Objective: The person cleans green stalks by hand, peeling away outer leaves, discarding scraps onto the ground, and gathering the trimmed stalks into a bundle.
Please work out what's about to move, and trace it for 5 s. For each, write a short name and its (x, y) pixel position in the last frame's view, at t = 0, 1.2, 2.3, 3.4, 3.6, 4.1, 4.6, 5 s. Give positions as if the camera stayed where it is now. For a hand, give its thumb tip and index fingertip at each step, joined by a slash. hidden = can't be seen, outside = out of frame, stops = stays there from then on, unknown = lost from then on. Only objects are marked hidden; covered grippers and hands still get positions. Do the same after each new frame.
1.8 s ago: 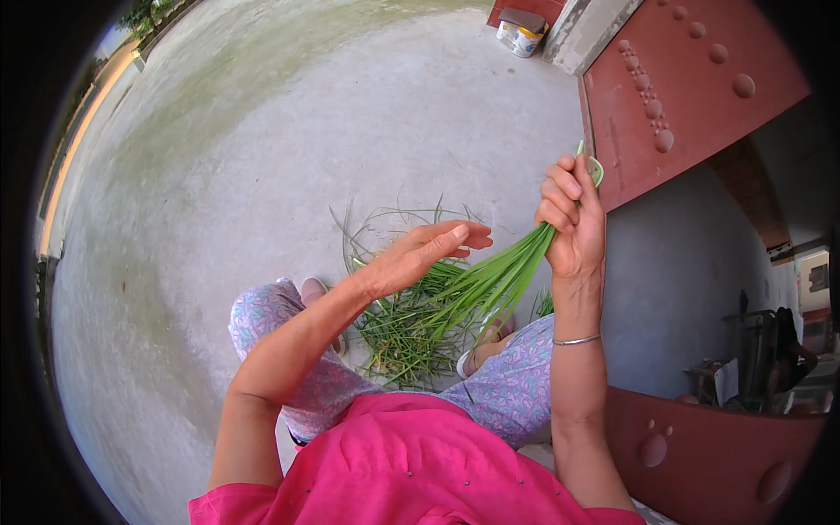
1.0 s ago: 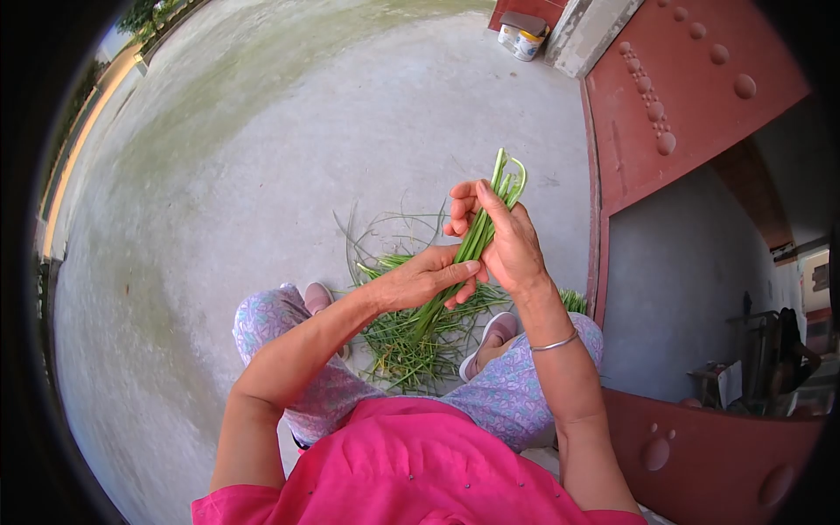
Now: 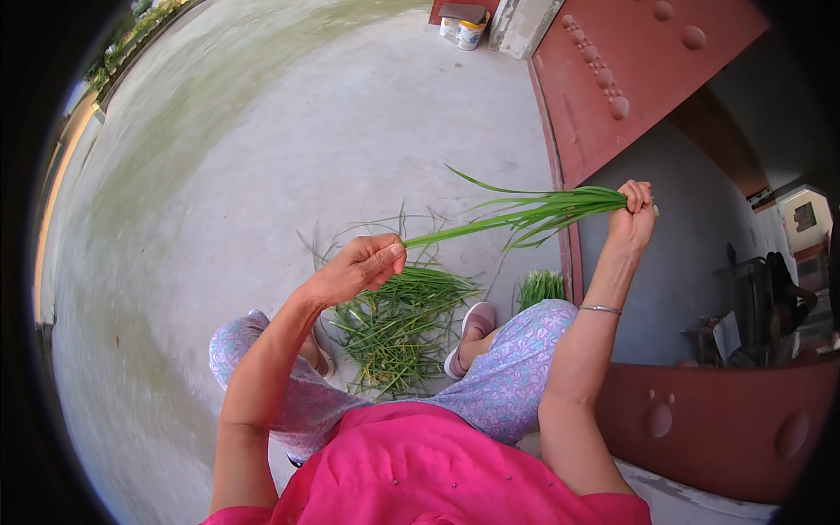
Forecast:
bunch of green chive stalks: (558, 207) (580, 344) (564, 331) hidden hidden hidden hidden hidden
left hand: (401, 244)/(394, 273) (410, 232)/(408, 252) unknown
right hand: (650, 184)/(651, 190) (579, 304)/(577, 312) (562, 289)/(576, 282) (573, 228)/(578, 221) (542, 195)/(543, 189) (424, 249)/(421, 250) (397, 330)/(394, 331) (395, 331)/(392, 328)

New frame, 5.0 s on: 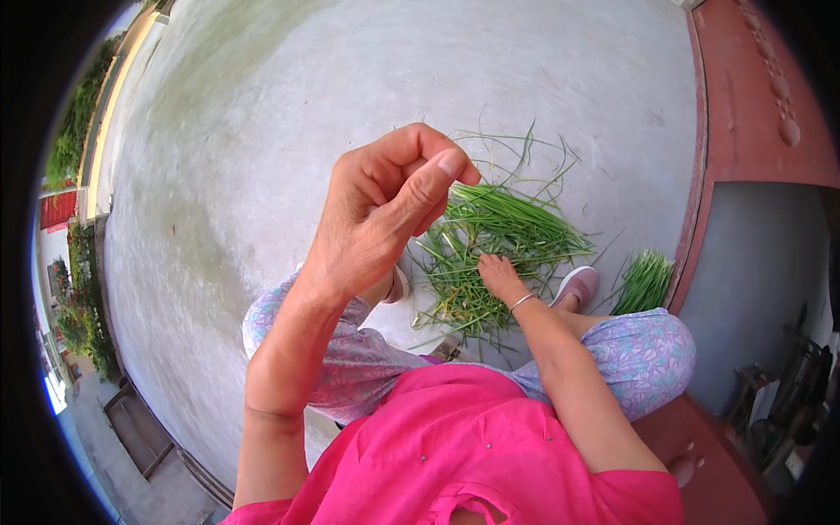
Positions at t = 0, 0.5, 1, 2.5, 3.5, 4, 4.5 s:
thin single green chive leaf: hidden (453, 242) (441, 196) (453, 142) (431, 106) (482, 151) (534, 156)
left hand: (457, 149)/(470, 182) (450, 142)/(457, 170) (434, 141)/(437, 141) (448, 133)/(442, 139) (324, 82)/(327, 87) (471, 171)/(465, 165) (465, 190)/(464, 178)
right hand: (487, 274)/(484, 269) (463, 253)/(457, 242) (461, 213)/(450, 197) (500, 167)/(497, 150) (563, 149)/(552, 132) (504, 160)/(467, 134) (554, 136)/(533, 133)

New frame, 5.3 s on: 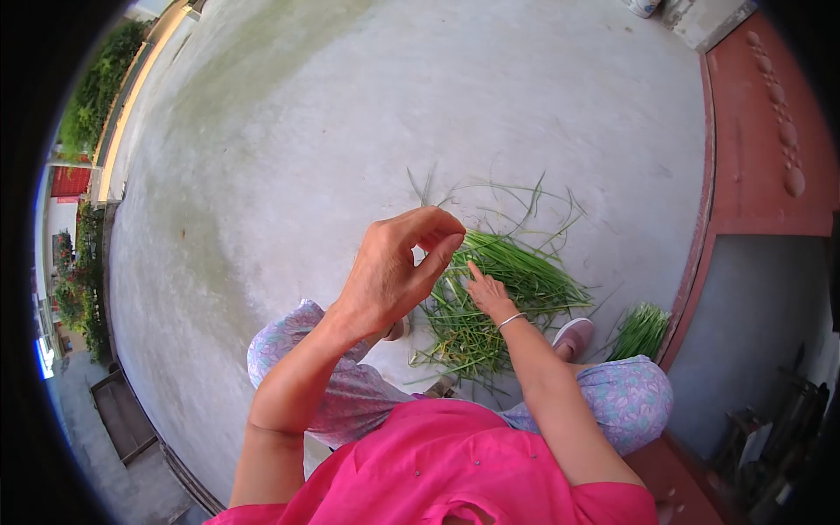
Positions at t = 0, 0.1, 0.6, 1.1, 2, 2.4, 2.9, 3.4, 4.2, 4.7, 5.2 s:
thin single green chive leaf: hidden hidden hidden (535, 245) (600, 310) (609, 332) (628, 321) (594, 341) (590, 321) (594, 320) (596, 317)
leafy chive stalk with pale base: hidden hidden (467, 268) (477, 283) (500, 343) (513, 370) (498, 356) (489, 369) (508, 349) (519, 350) (508, 349)
left hand: (455, 243)/(455, 235) (454, 244)/(456, 234) (441, 235)/(443, 225) (458, 271)/(450, 262) (494, 322)/(492, 322) (519, 347)/(520, 354) (520, 363)/(509, 364) (510, 360)/(510, 367) (514, 343)/(521, 351) (519, 357)/(526, 364) (517, 358)/(518, 363)
right hand: (471, 292)/(473, 289) (471, 290)/(475, 287) (477, 251)/(463, 270) (524, 243)/(482, 265) (574, 320)/(546, 303) (555, 350)/(551, 325) (579, 328)/(572, 318) (546, 350)/(539, 338) (555, 326)/(545, 324) (560, 324)/(552, 324) (560, 326)/(553, 319)

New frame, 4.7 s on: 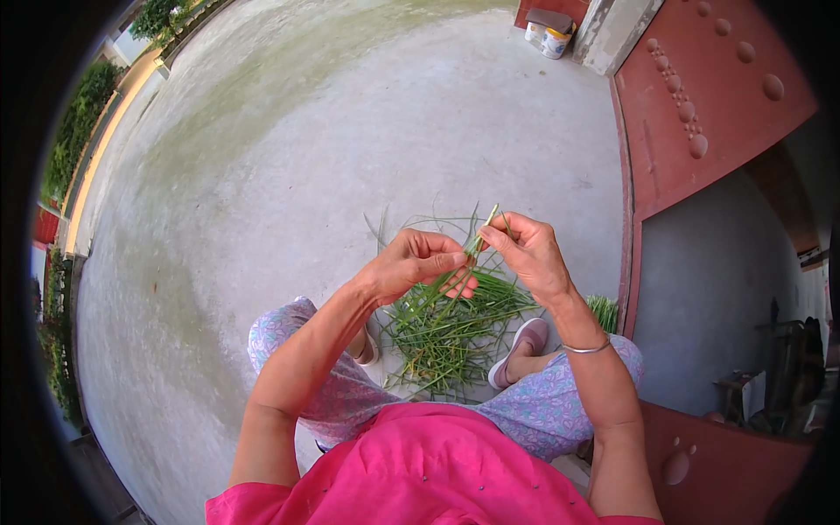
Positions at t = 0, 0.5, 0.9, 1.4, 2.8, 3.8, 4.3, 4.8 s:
thin single green chive leaf: (507, 227) (507, 225) (501, 230) (523, 214) hidden hidden hidden hidden
leafy chive stalk with pale base: (465, 256) (458, 258) (457, 260) (454, 261) (458, 261) (456, 267) (441, 252) (443, 259)
left hand: (465, 254)/(472, 266) (464, 258)/(467, 270) (461, 262)/(464, 274) (456, 262)/(459, 277) (457, 266)/(459, 281) (461, 270)/(454, 283) (446, 252)/(449, 266) (451, 258)/(452, 273)
right hand: (485, 233)/(483, 239) (485, 233)/(482, 236) (481, 237)/(479, 242) (504, 216)/(491, 228) (470, 254)/(471, 257) (477, 255)/(477, 258) (516, 225)/(514, 239) (486, 255)/(475, 239)

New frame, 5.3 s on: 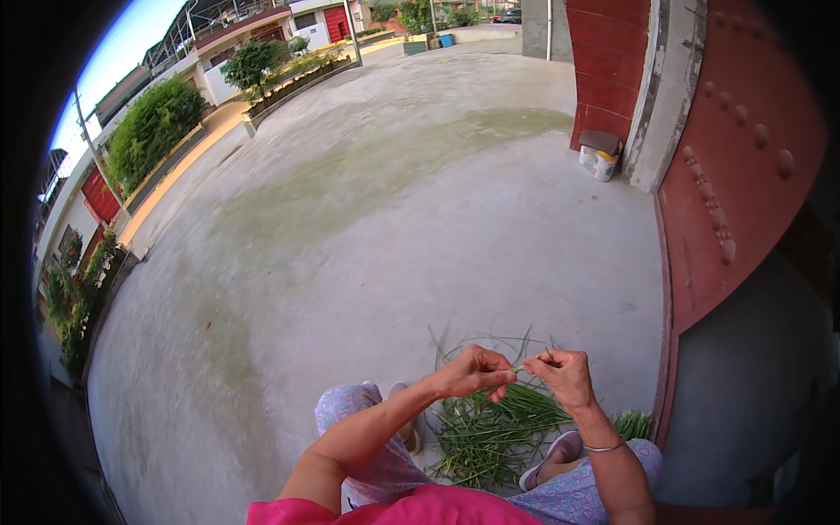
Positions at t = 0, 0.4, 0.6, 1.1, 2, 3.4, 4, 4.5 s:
leafy chive stalk with pale base: (508, 373) (509, 372) (508, 370) (508, 370) (511, 372) (510, 368) (508, 358) (497, 355)
left hand: (514, 374)/(509, 387) (514, 374)/(508, 385) (511, 371)/(509, 382) (513, 371)/(507, 382) (514, 373)/(518, 383) (512, 366)/(521, 373) (510, 355)/(522, 366) (504, 343)/(517, 359)
right hand: (530, 361)/(530, 369) (529, 359)/(531, 370) (531, 356)/(533, 369) (533, 356)/(534, 363) (539, 354)/(536, 350) (537, 358)/(533, 353) (532, 360)/(531, 360) (544, 352)/(540, 363)

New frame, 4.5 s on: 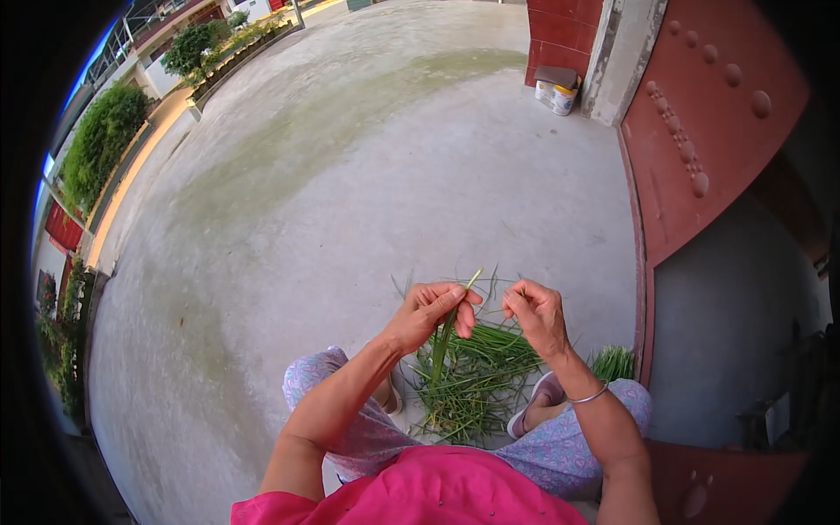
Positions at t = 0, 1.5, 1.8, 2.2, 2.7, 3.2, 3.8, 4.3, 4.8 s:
thin single green chive leaf: hidden hidden (526, 273) (532, 274) (519, 281) (520, 289) (514, 289) (533, 277) hidden
leafy chive stalk with pale base: (455, 302) (465, 307) (464, 307) (464, 306) (472, 309) (471, 309) (470, 310) (466, 310) (490, 305)
left hand: (461, 288)/(479, 304) (469, 294)/(485, 310) (468, 294)/(484, 311) (469, 296)/(483, 312) (473, 301)/(487, 313) (474, 300)/(486, 317) (472, 299)/(486, 317) (470, 296)/(485, 316) (479, 312)/(491, 323)
right hand: (507, 293)/(505, 307) (506, 284)/(500, 275) (518, 275)/(514, 265) (522, 271)/(519, 255) (501, 287)/(495, 289) (500, 289)/(495, 289) (497, 293)/(494, 294) (517, 279)/(516, 281) (526, 268)/(511, 274)

